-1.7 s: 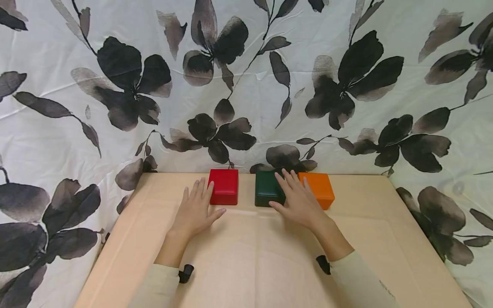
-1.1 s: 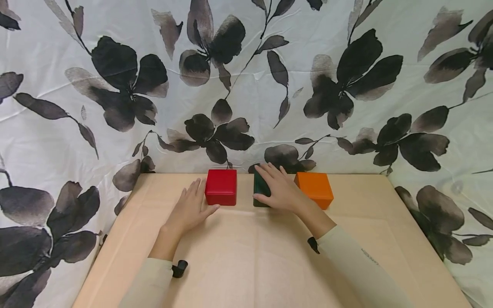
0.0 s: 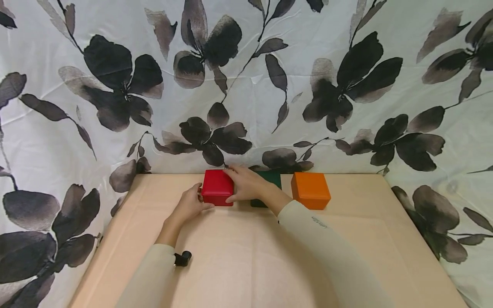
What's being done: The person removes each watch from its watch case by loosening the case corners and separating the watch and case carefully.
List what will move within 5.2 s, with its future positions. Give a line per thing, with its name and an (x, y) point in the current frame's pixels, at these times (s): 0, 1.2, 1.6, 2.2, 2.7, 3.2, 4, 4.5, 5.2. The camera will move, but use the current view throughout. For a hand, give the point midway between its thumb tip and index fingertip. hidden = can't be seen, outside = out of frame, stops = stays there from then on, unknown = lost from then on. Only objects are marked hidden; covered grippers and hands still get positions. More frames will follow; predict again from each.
right hand: (230, 185) (230, 191) (228, 194) (228, 191) (228, 189) (228, 187) (228, 178) (228, 176) (228, 166)

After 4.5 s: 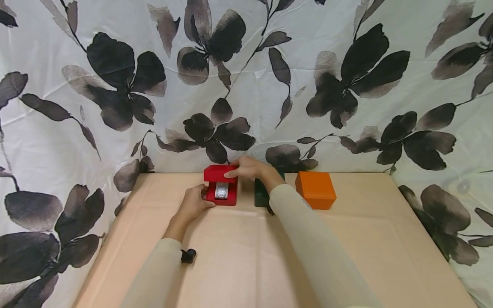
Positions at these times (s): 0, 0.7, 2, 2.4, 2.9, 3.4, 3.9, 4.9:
left hand: (218, 198) (218, 198) (218, 195) (215, 190) (217, 185) (220, 184) (222, 184) (225, 187)
right hand: (233, 172) (233, 162) (237, 158) (240, 163) (240, 171) (239, 175) (237, 182) (239, 188)

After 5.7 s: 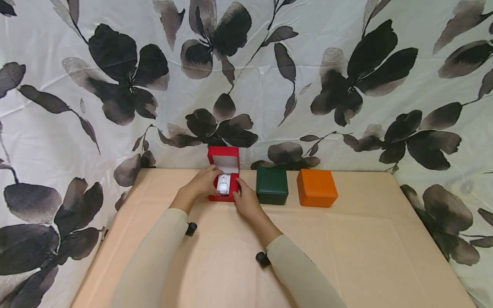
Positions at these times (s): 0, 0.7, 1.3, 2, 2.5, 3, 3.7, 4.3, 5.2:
white wristwatch: (223, 186) (223, 186) (223, 186) (222, 185) (221, 184) (224, 182) (238, 187) (257, 195) (268, 196)
white watch cushion: (224, 183) (224, 184) (223, 184) (223, 183) (222, 180) (224, 180) (237, 183) (255, 190) (266, 192)
left hand: (227, 184) (228, 186) (227, 185) (226, 184) (225, 182) (227, 180) (240, 184) (258, 190) (269, 193)
right hand: (240, 185) (240, 185) (240, 185) (240, 185) (240, 186) (242, 181) (255, 186) (266, 192) (273, 195)

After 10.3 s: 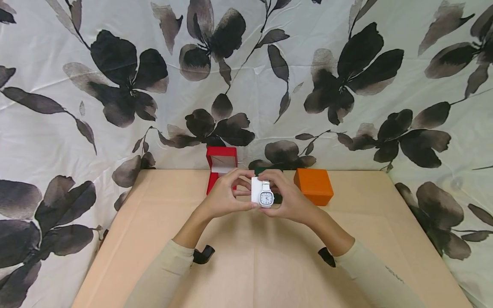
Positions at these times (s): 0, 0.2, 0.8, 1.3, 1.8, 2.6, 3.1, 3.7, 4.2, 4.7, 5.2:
white wristwatch: (267, 196) (267, 195) (266, 196) (266, 196) (266, 198) (267, 198) (268, 194) (266, 191) (264, 192) (260, 196) (253, 202)
white watch cushion: (258, 191) (258, 190) (257, 190) (257, 190) (257, 190) (257, 191) (256, 186) (252, 181) (245, 178) (240, 178) (235, 178)
left hand: (261, 190) (261, 189) (260, 189) (261, 190) (261, 191) (260, 191) (258, 186) (254, 182) (246, 178) (240, 178) (235, 179)
right hand: (264, 195) (265, 195) (266, 195) (266, 195) (266, 196) (266, 197) (266, 192) (265, 191) (264, 192) (260, 193) (253, 199)

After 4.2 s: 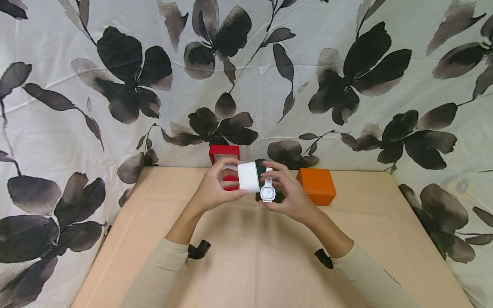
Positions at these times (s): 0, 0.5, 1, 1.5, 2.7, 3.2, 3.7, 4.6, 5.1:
white wristwatch: (267, 192) (263, 196) (256, 202) (249, 207) (244, 216) (243, 218) (244, 221) stops
white watch cushion: (248, 177) (243, 177) (238, 177) (233, 178) (225, 181) (224, 181) (224, 179) (221, 176) (218, 176)
left hand: (249, 178) (244, 177) (239, 178) (234, 179) (226, 182) (225, 181) (226, 179) (223, 176) (221, 176)
right hand: (267, 191) (263, 193) (256, 198) (250, 203) (242, 214) (243, 215) (245, 218) (251, 199) (249, 184)

